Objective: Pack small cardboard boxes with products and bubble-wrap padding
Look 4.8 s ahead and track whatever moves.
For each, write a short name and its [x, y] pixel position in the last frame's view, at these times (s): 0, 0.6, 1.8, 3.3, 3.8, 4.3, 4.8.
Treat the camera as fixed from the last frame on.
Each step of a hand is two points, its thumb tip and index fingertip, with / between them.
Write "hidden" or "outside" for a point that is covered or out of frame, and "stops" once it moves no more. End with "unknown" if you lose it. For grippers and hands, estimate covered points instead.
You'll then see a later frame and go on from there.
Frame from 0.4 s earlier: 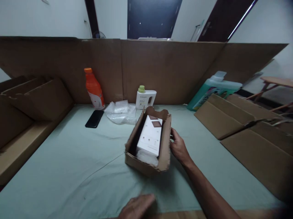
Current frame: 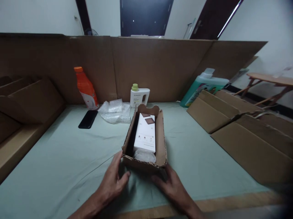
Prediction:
cardboard box packed with white product: [146, 139] [161, 139] [147, 137] [204, 113] [204, 113] hidden hidden
empty small cardboard box: [36, 102] [36, 102] [36, 102] [36, 102] [36, 102] [36, 102] [32, 115]
left hand: [126, 171]/[123, 150] [135, 132]/[134, 119] [128, 146]/[123, 135] [136, 154]/[140, 147] [133, 190]/[137, 175] [18, 101]/[1, 91] outside
right hand: [154, 171]/[154, 153] [167, 179]/[179, 161] [164, 162]/[177, 134] [191, 137]/[191, 133] [134, 137]/[132, 132] [129, 138]/[128, 133] [128, 136]/[129, 132]

